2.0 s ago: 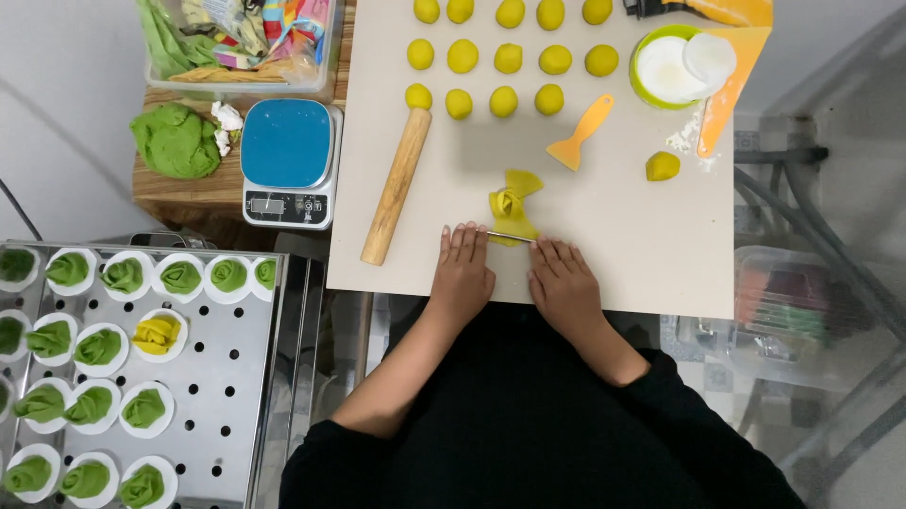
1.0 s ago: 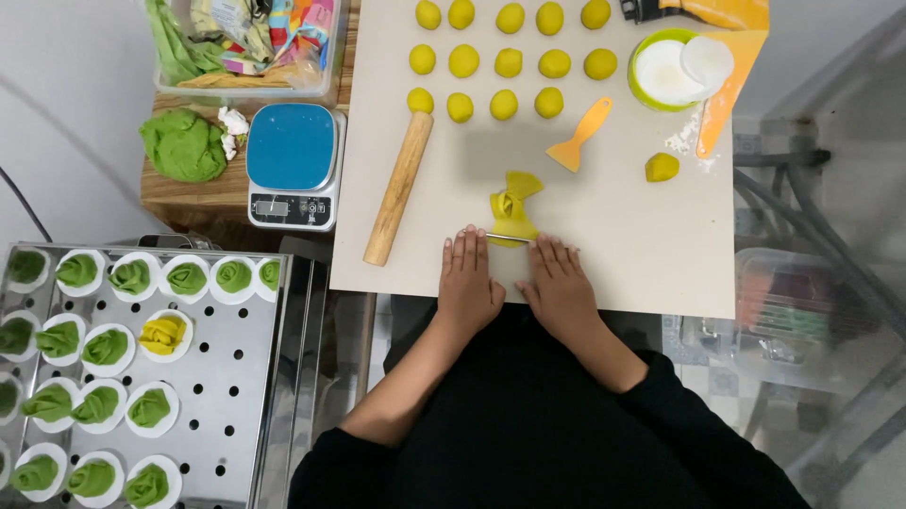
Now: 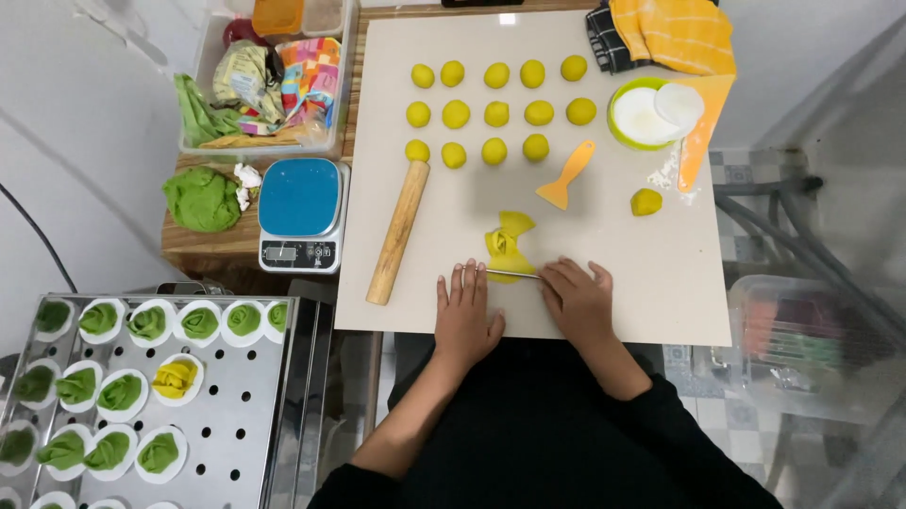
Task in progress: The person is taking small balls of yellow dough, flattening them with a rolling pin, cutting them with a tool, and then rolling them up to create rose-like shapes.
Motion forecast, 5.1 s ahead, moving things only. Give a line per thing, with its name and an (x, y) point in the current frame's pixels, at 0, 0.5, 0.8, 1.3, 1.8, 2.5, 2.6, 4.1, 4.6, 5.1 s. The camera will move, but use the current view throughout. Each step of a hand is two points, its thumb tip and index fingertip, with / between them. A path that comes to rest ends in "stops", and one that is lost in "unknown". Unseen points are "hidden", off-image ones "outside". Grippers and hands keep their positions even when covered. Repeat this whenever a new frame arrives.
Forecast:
thin metal rod: (518, 274) (519, 275) (525, 242) (533, 242) (532, 235) (532, 228) (532, 226) (531, 216) (529, 228) (530, 234)
left hand: (499, 315)/(481, 266) (501, 298)/(475, 252) (484, 235)/(486, 213) (491, 225)/(488, 224) (492, 222)/(484, 223) (492, 211)/(477, 213) (493, 209)/(482, 212) (493, 205)/(480, 211) (488, 219)/(484, 220) (489, 224)/(485, 225)
right hand: (543, 283)/(540, 271) (538, 272)/(540, 277) (552, 247)/(553, 258) (555, 249)/(558, 254) (556, 241)/(561, 244) (559, 232)/(565, 236) (559, 232)/(566, 234) (558, 213)/(564, 218) (555, 233)/(560, 237) (555, 243)/(558, 246)

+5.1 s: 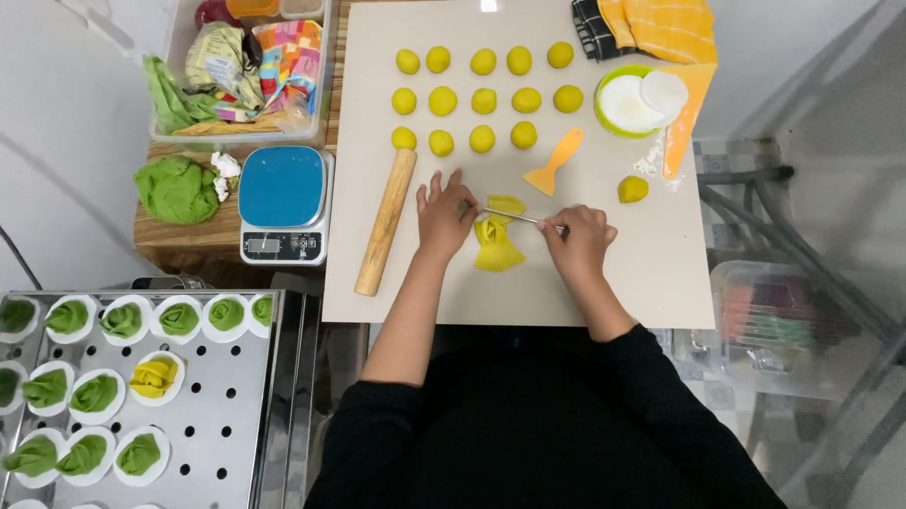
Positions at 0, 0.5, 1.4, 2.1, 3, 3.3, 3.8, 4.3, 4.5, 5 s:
thin metal rod: (521, 218) (522, 207) (521, 192) (521, 196) (521, 207) (522, 205) (521, 189) stops
left hand: (479, 208)/(475, 209) (481, 199)/(469, 200) (483, 184)/(456, 183) (476, 183)/(456, 185) (488, 227)/(487, 211) (489, 230)/(484, 206) (493, 220)/(478, 187) (497, 215)/(475, 178) stops
right hand: (546, 227)/(550, 230) (548, 212)/(553, 214) (549, 183)/(555, 193) (543, 188)/(556, 173) (528, 221)/(520, 204) (521, 227)/(517, 202) (516, 211)/(510, 181) (509, 197)/(502, 169) (505, 188)/(503, 162) (501, 180)/(502, 161)

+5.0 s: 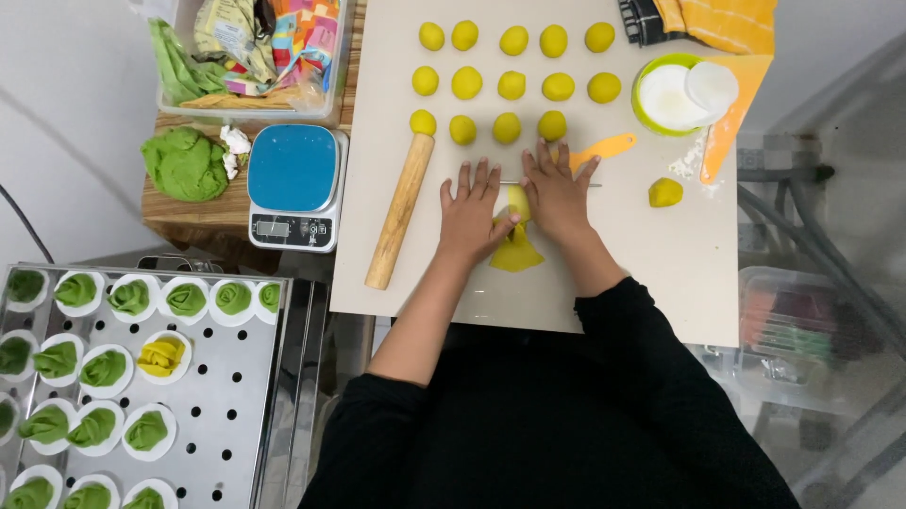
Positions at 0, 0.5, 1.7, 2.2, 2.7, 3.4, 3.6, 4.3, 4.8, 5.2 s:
thin metal rod: (548, 184) (547, 182) (543, 206) (546, 191) (552, 183) (548, 174) stops
left hand: (521, 213)/(499, 170) (523, 218)/(503, 174) (519, 235)/(501, 201) (523, 223)/(500, 179) (521, 214)/(498, 168) outside outside unknown
right hand: (525, 176)/(527, 154) (524, 175)/(527, 157) (530, 221)/(528, 195) (533, 195)/(535, 168) (545, 172)/(552, 152) (554, 190)/(558, 161) stops

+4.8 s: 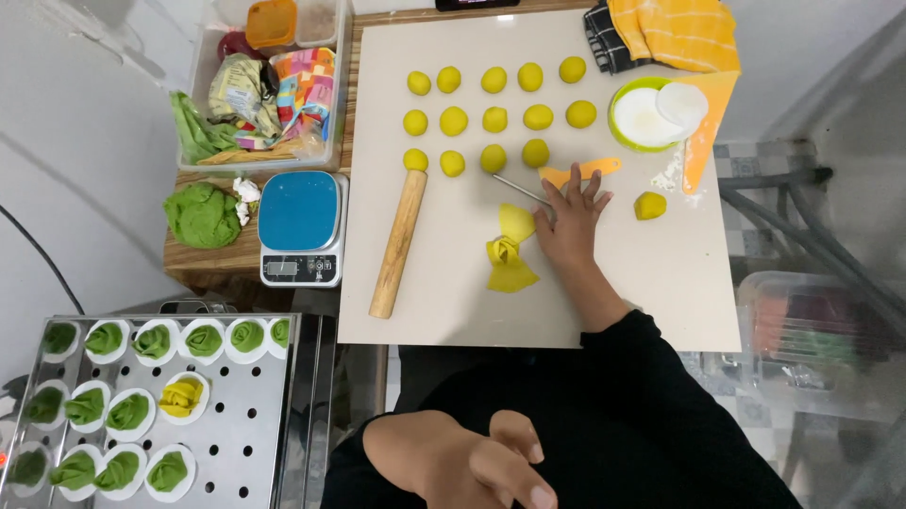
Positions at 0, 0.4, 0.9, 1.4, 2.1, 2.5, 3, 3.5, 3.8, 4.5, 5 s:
right hand: (538, 208)/(542, 183) (540, 208)/(545, 182) (542, 209)/(544, 185) (547, 283)/(545, 262) (537, 281)/(543, 277) (540, 280)/(544, 276) (534, 279)/(539, 279) (535, 278)/(540, 276) (533, 278)/(537, 276) (538, 285)/(525, 267) (530, 269)/(526, 270)

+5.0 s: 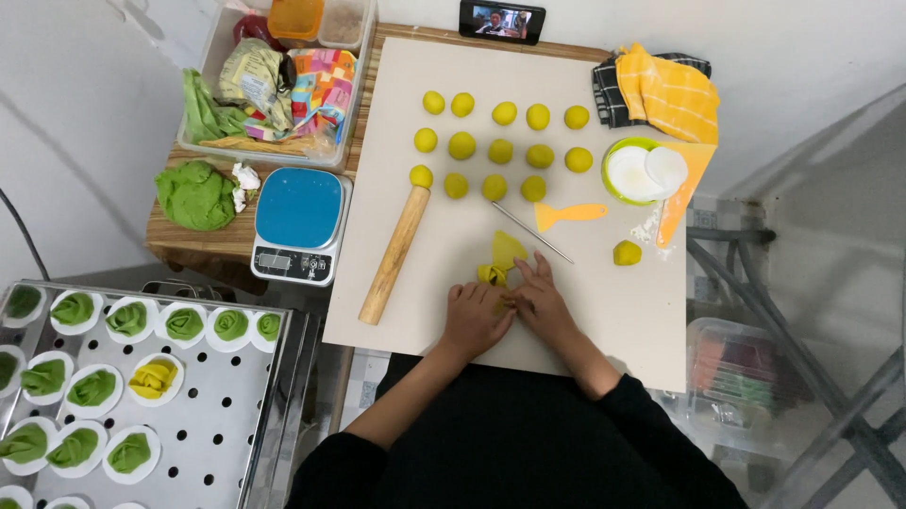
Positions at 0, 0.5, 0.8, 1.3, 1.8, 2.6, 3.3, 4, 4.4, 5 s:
left hand: (511, 305)/(503, 298) (502, 302)/(499, 300) (504, 301)/(500, 299) (497, 306)/(489, 298) (495, 301)/(492, 296) (483, 298)/(482, 292) (476, 284)/(476, 283) (475, 277)/(474, 276) stops

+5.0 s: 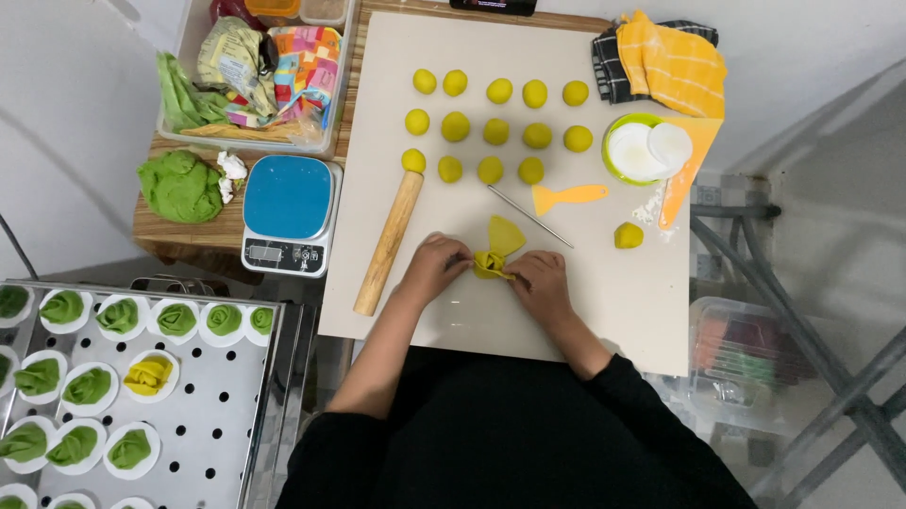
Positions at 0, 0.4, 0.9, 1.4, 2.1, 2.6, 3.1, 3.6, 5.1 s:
left hand: (471, 264)/(472, 258) (474, 263)/(474, 259) (476, 269)/(474, 264) (474, 272)/(473, 267) (476, 271)/(475, 266) (476, 271)/(475, 266) (476, 270)/(475, 265) (466, 255)/(468, 250) (492, 227)/(495, 217)
right hand: (509, 274)/(506, 271) (508, 273)/(505, 271) (508, 272)/(505, 270) (514, 271)/(514, 268) (511, 260)/(510, 259) (510, 260)/(513, 256) (508, 258)/(514, 244) (518, 244)/(528, 244) (514, 238)/(516, 229)

